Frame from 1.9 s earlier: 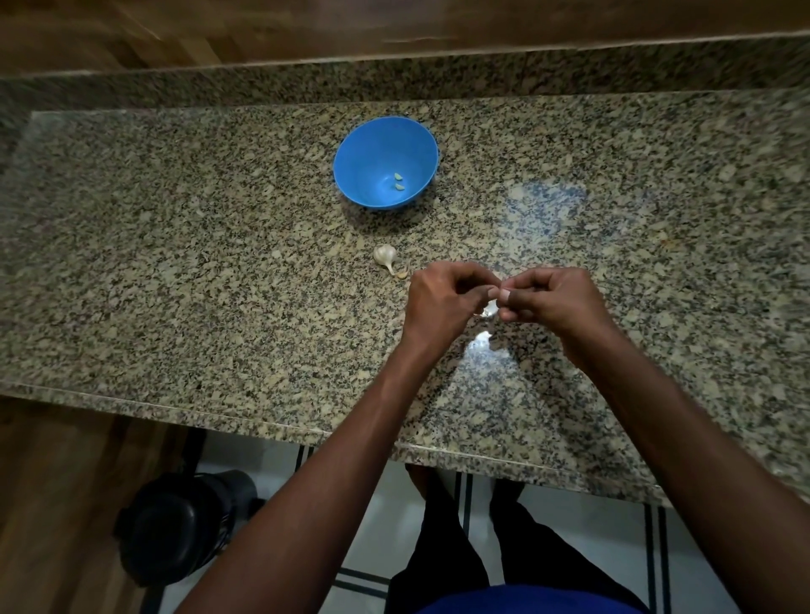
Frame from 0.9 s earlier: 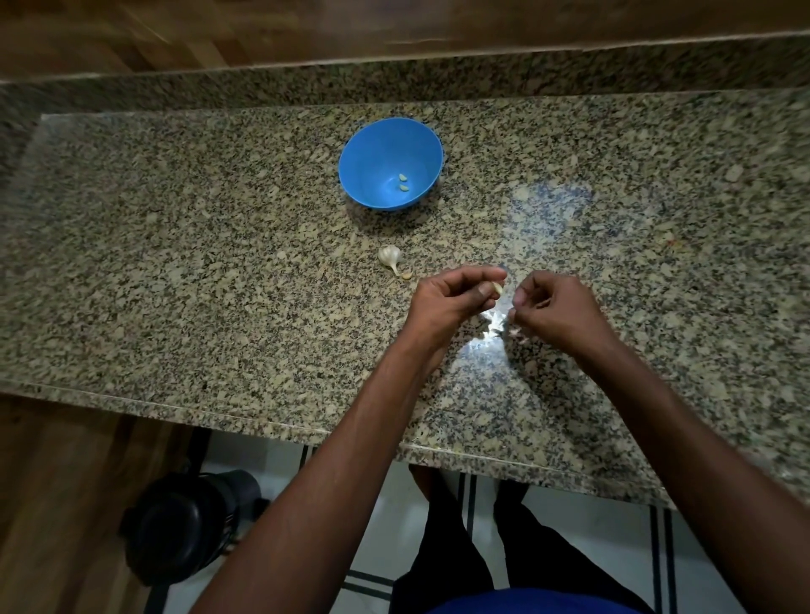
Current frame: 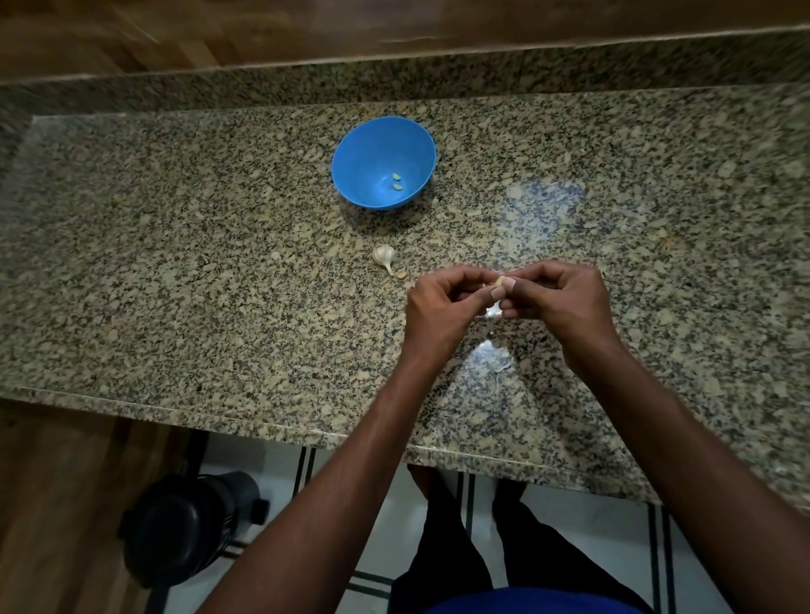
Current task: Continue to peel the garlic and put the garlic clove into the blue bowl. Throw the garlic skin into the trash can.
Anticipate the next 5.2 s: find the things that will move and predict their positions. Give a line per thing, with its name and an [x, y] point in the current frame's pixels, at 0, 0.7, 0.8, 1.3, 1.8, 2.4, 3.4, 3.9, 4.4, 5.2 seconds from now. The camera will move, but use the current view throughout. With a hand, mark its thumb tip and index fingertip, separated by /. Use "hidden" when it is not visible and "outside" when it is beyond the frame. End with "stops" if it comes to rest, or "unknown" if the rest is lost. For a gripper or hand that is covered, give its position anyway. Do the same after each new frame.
long garlic clove: [500, 284] [487, 282] [477, 282] [451, 278] [455, 270] [455, 270] [455, 270] [455, 270] hidden hidden
bits of garlic skin: hidden [511, 296] [509, 299] [510, 315] [520, 319] [550, 326] [530, 342] [379, 379] outside outside
left hand: [497, 288]/[491, 282] [478, 289]/[479, 281] [468, 285]/[470, 280] [442, 299]/[442, 282] [488, 323]/[493, 309] [489, 337]/[498, 339] [451, 336]/[459, 340] [329, 387]/[328, 380] outside outside
right hand: [506, 284]/[508, 284] [518, 293]/[515, 297] [518, 300]/[516, 303] [519, 310]/[510, 305] [525, 314]/[525, 317] [556, 326]/[551, 324] [530, 348]/[533, 345] [381, 377]/[384, 381] outside outside

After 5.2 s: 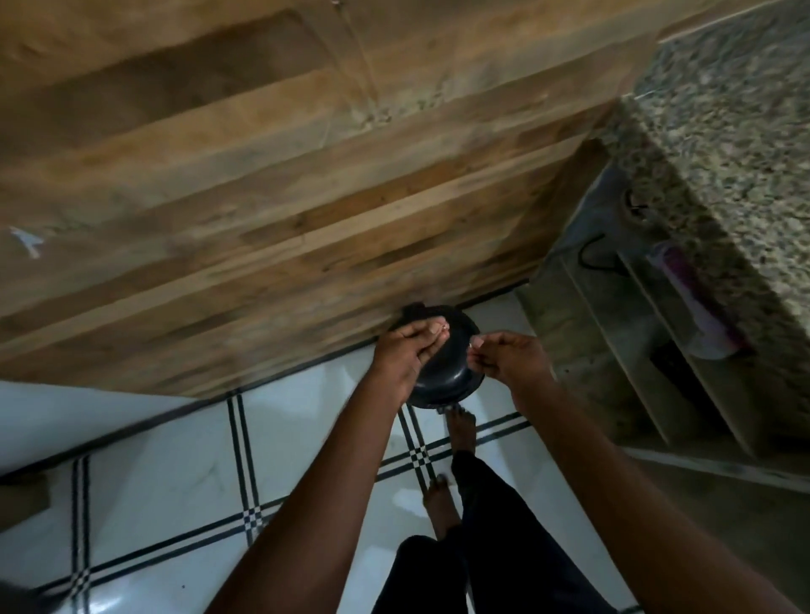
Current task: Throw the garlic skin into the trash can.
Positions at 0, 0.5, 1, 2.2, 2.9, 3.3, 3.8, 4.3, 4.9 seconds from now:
bits of garlic skin: [468, 341] [443, 347] [443, 355] hidden hidden hidden hidden hidden hidden
left hand: [437, 334]/[441, 325] [434, 353]/[435, 351] [424, 350]/[428, 349] outside outside outside outside outside outside
right hand: [475, 346]/[473, 347] [450, 346]/[454, 349] [448, 346]/[453, 353] outside outside outside outside outside outside

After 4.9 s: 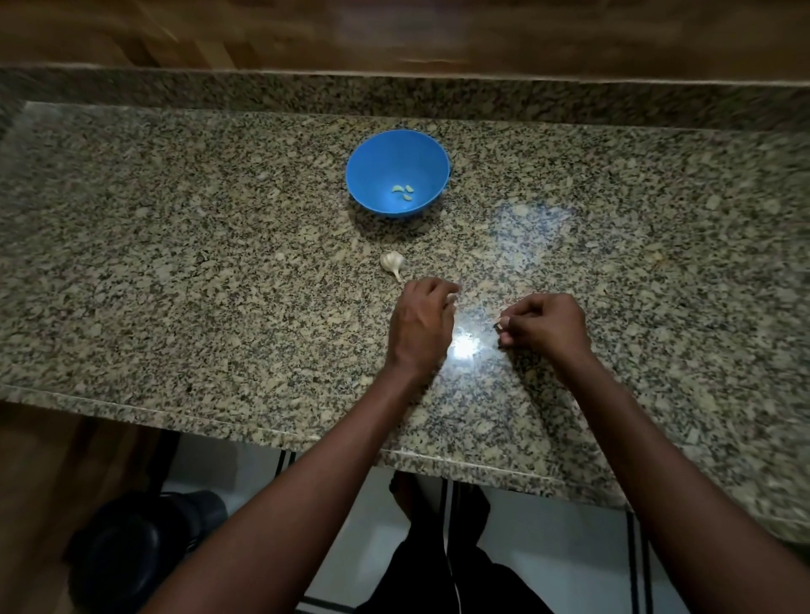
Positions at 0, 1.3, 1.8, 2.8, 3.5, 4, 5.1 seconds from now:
small garlic clove: [500, 325] [487, 321] [483, 316] [480, 299] [486, 298] [493, 307] [489, 311]
left hand: [448, 305]/[453, 288] [479, 323]/[480, 313] [475, 313]/[476, 310] [468, 297]/[474, 293] [478, 298]/[481, 292] [491, 308]/[489, 297] [475, 307]/[489, 294]
right hand: [506, 327]/[507, 326] [493, 325]/[495, 325] [489, 316]/[486, 333] [489, 306]/[503, 311] [497, 299]/[494, 300] [497, 303]/[498, 308] [503, 309]/[502, 316]

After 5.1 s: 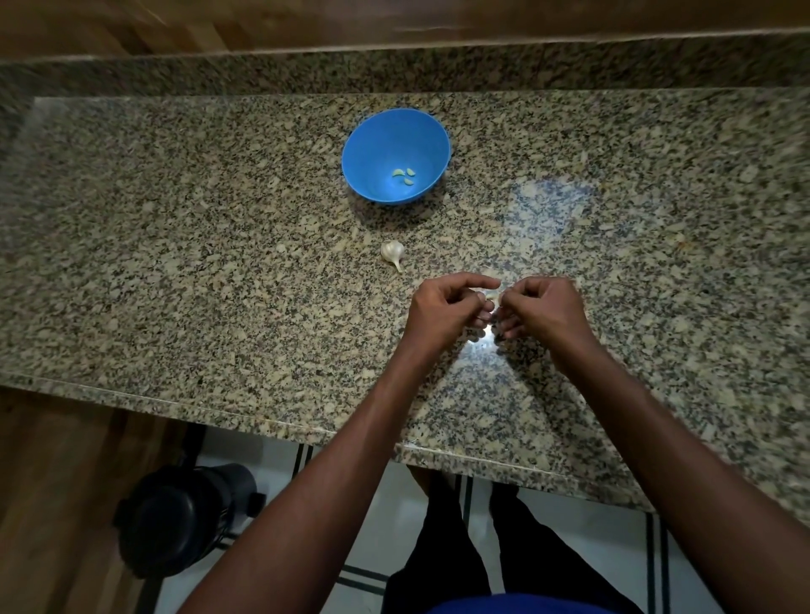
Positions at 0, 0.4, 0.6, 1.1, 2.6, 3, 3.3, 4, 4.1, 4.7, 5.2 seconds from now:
small garlic clove: [490, 304] [467, 282] [480, 296] [476, 290] [457, 258] stops
bits of garlic skin: [499, 304] [505, 310] [506, 308] [517, 305] [534, 312] [537, 321] [554, 325] [558, 334] [558, 333] [369, 371] outside
left hand: [476, 300]/[490, 286] [464, 290]/[469, 277] [476, 305]/[482, 289] [472, 288]/[474, 280] [501, 322]/[494, 299] [470, 321]/[478, 324] [517, 333]/[517, 331] [529, 321]/[533, 334] [517, 320]/[521, 334] [343, 369]/[341, 361] outside
right hand: [506, 300]/[505, 307] [516, 307]/[512, 312] [515, 308]/[512, 316] [525, 307]/[519, 314] [536, 310]/[536, 312] [541, 325]/[539, 320] [556, 327]/[551, 322] [562, 336]/[560, 337] [563, 335]/[560, 337] [383, 363]/[384, 365] outside

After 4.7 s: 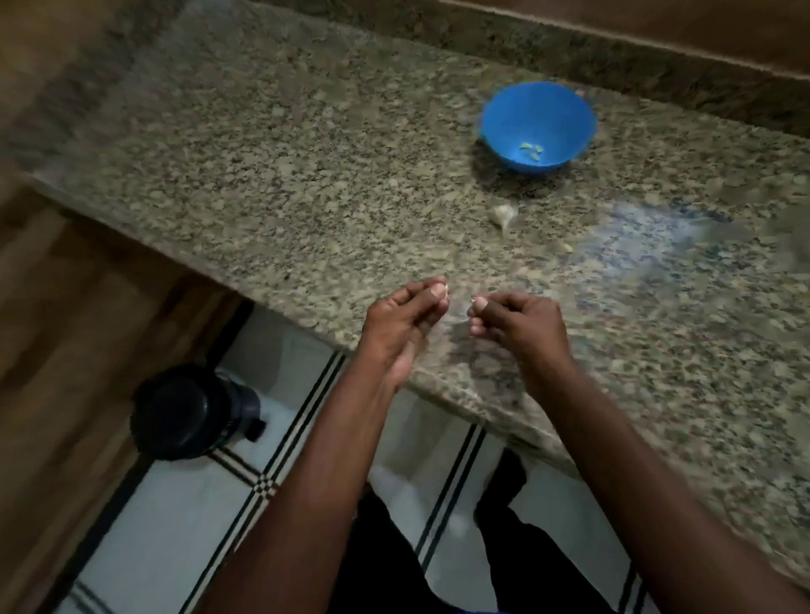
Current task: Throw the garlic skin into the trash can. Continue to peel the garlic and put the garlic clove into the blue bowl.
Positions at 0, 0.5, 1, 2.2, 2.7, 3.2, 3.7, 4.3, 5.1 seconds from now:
bits of garlic skin: [471, 308] [45, 341] outside [179, 406] hidden hidden hidden hidden hidden
left hand: [449, 296]/[451, 288] [38, 350]/[26, 342] outside [172, 416]/[178, 414] [139, 412]/[143, 406] outside [341, 249]/[352, 233] [476, 235]/[471, 200] [481, 225]/[476, 197]
right hand: [486, 306]/[483, 309] [69, 342]/[73, 348] outside [173, 398]/[188, 389] [143, 394]/[157, 393] [15, 313]/[23, 321] [374, 242]/[370, 247] [566, 247]/[575, 244] [566, 145]/[566, 146]

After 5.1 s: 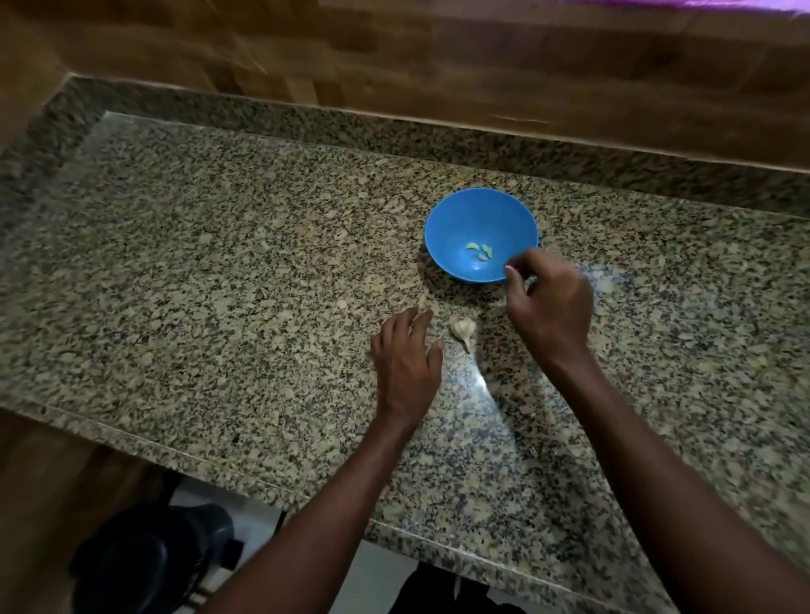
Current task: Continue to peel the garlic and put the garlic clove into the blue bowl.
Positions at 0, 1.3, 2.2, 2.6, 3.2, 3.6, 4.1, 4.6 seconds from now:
garlic bulb: [463, 329] [523, 332] [522, 335] [524, 344] [517, 354] [509, 345] [482, 334] [479, 335]
unpeeled garlic clove: hidden hidden hidden hidden hidden hidden [521, 356] [546, 379]
left hand: [437, 340]/[426, 310] [508, 331]/[514, 320] [515, 342]/[522, 318] [523, 351]/[527, 324] [513, 367]/[515, 341] [509, 360]/[506, 334] [481, 342]/[485, 321] [468, 364]/[478, 350]
right hand: [508, 266]/[507, 264] [526, 341]/[531, 341] [533, 345]/[541, 338] [533, 351]/[534, 344] [524, 364]/[521, 361] [519, 349]/[515, 353] [530, 356]/[525, 357] [548, 389]/[553, 390]

